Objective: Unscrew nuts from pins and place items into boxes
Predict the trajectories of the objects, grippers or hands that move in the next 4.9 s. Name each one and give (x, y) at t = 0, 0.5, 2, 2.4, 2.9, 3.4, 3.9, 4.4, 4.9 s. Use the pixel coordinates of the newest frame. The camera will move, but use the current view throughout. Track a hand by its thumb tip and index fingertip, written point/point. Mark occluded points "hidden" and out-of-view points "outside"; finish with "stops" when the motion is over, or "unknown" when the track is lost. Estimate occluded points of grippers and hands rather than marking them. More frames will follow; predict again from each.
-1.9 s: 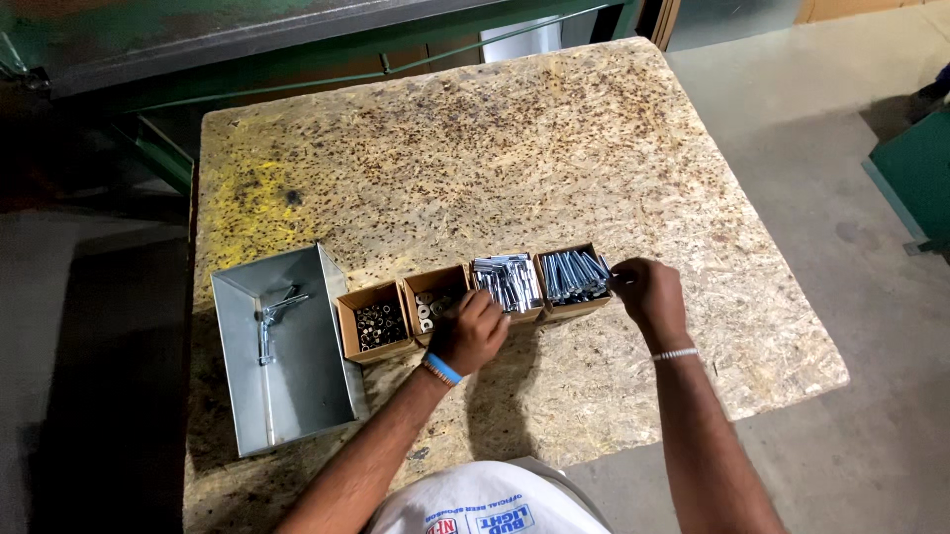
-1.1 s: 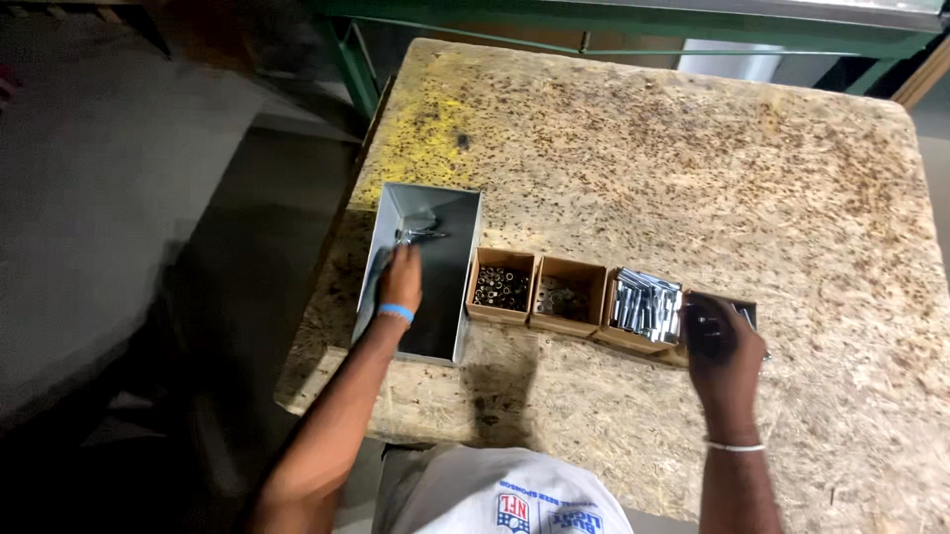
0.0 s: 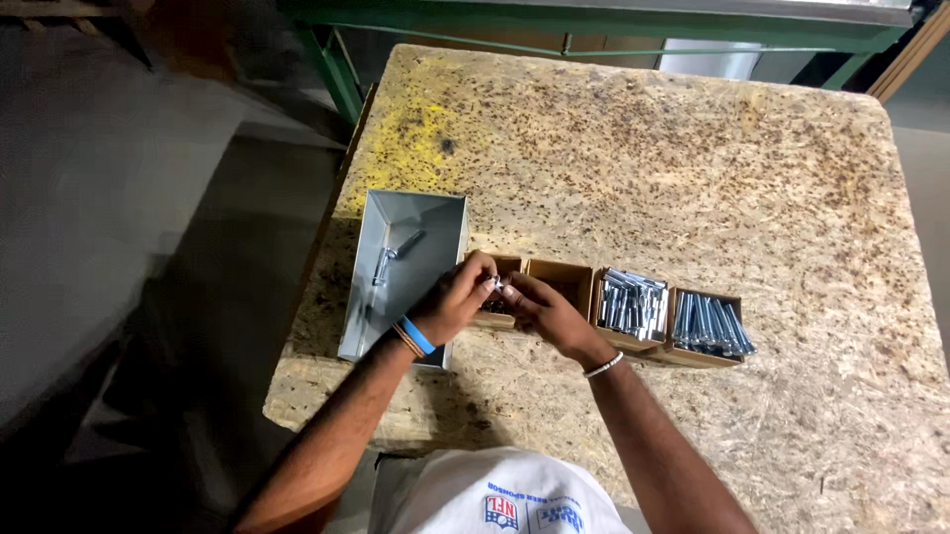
steel threaded pin: (500, 285) (508, 282) (596, 339) (669, 362) (726, 369) (733, 320) hidden hidden hidden
steel threaded pin: (407, 243) (407, 243) (407, 243) (407, 243) (407, 243) (407, 243) (407, 243) (443, 282) (490, 331)
shiny metal sleeve: (497, 283) (505, 278) (591, 334) (594, 301) hidden hidden hidden hidden hidden
left hand: (493, 280)/(494, 279) (500, 266)/(488, 290) (580, 326)/(591, 317) (588, 308)/(598, 296) (631, 328)/(622, 317) (571, 306)/(561, 309) (395, 297)/(392, 281) (405, 263)/(404, 251) (487, 310)/(479, 313)
right hand: (504, 287)/(503, 301) (501, 285)/(503, 280) (592, 344)/(586, 328) (676, 378)/(669, 370) (711, 382)/(722, 373) (724, 329)/(727, 316) (681, 314)/(690, 298) (574, 332)/(577, 317) (491, 337)/(479, 335)

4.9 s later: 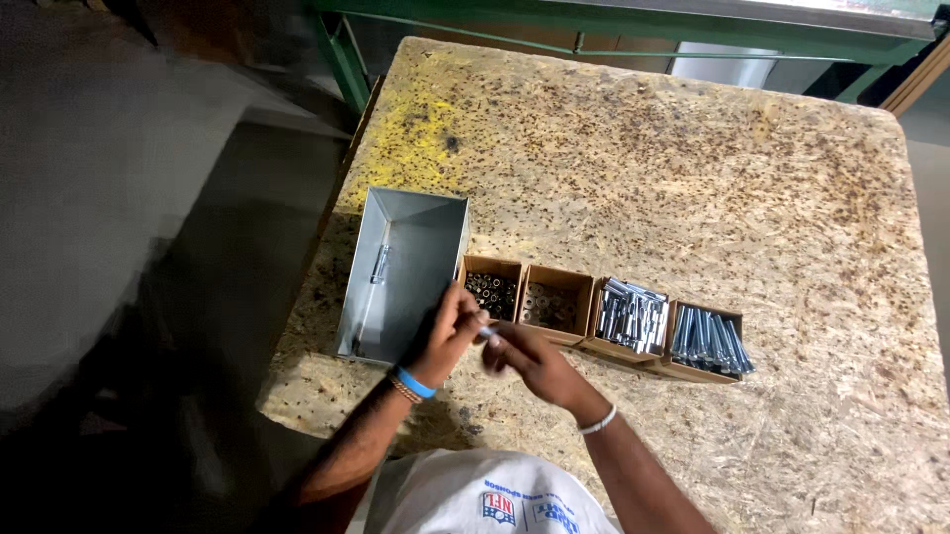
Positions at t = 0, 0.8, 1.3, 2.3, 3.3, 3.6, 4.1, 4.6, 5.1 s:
steel threaded pin: (488, 334) (507, 293) (509, 291) (517, 286) (621, 369) (657, 389) (682, 390) (705, 390) (756, 362)
shiny metal sleeve: (487, 332) (506, 291) (506, 290) (514, 285) (590, 315) (626, 352) hidden hidden hidden
left hand: (486, 313)/(477, 316) (489, 268)/(475, 314) (498, 274)/(492, 290) (488, 253)/(490, 273) (584, 315)/(590, 300) (610, 351)/(612, 355) (627, 320)/(637, 319) (661, 340)/(650, 343) (583, 294)/(569, 306)
right hand: (489, 341)/(477, 338) (513, 299)/(512, 302) (509, 297)/(508, 290) (520, 296)/(517, 285) (620, 379)/(615, 380) (658, 405)/(641, 394) (665, 402)/(669, 387) (681, 399)/(690, 389) (741, 378)/(759, 368)

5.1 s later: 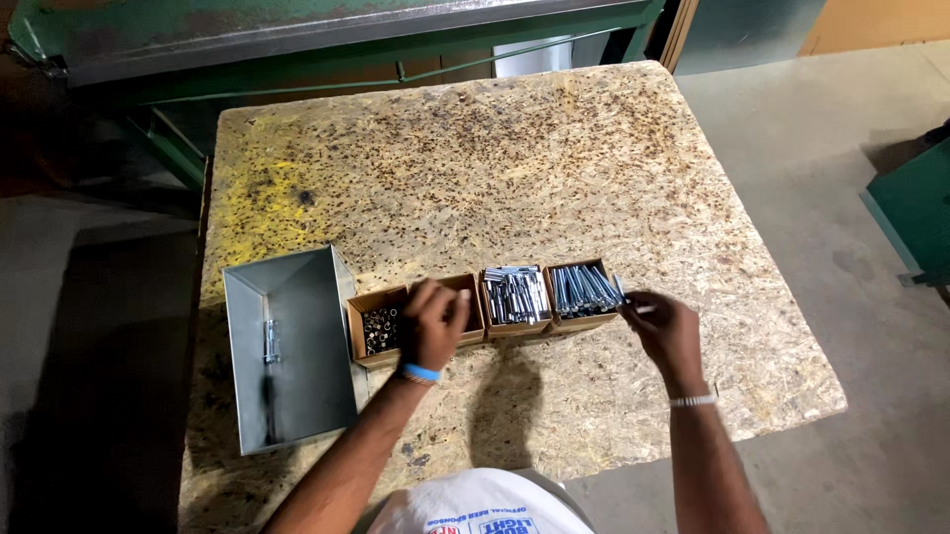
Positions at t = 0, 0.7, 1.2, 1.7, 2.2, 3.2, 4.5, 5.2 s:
steel threaded pin: (620, 292) (589, 265) hidden hidden hidden hidden hidden hidden
steel threaded pin: (270, 341) (270, 341) (306, 344) (348, 348) (410, 389) (438, 330) (461, 336) (511, 350)
shiny metal sleeve: hidden hidden hidden (348, 348) (409, 387) (436, 331) (460, 337) (502, 346)
left hand: (463, 292)/(457, 308) (275, 378)/(266, 372) (283, 330)/(273, 322) (333, 355)/(334, 349) (391, 383)/(398, 381) (414, 319)/(416, 341) (444, 324)/(437, 309) (495, 348)/(496, 339)
right hand: (618, 310)/(628, 296) (588, 269)/(582, 257) (462, 370)/(455, 352) (423, 387)/(422, 355) (422, 388)/(409, 402) (450, 341)/(438, 330) (476, 352)/(468, 337) (504, 361)/(507, 348)

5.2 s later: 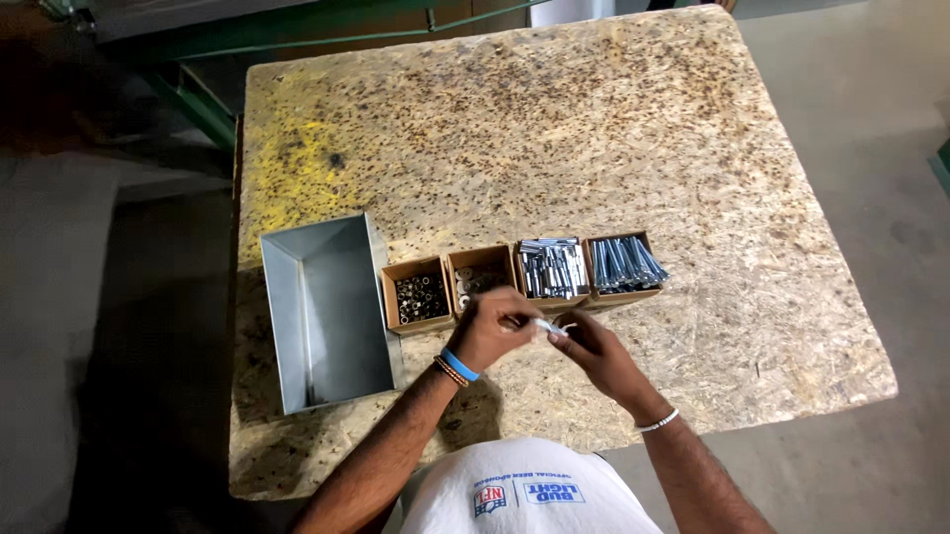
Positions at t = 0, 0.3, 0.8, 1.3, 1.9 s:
steel threaded pin: (554, 328) (589, 313) (608, 310) (655, 283) hidden
shiny metal sleeve: (543, 323) (542, 283) hidden hidden hidden
left hand: (537, 325)/(538, 316) (539, 289)/(543, 290) (572, 287)/(567, 285) (538, 299)/(525, 302) (469, 323)/(464, 331)
right hand: (546, 339)/(548, 324) (589, 323)/(584, 324) (604, 322)/(599, 318) (653, 298)/(657, 276) (611, 268)/(611, 265)

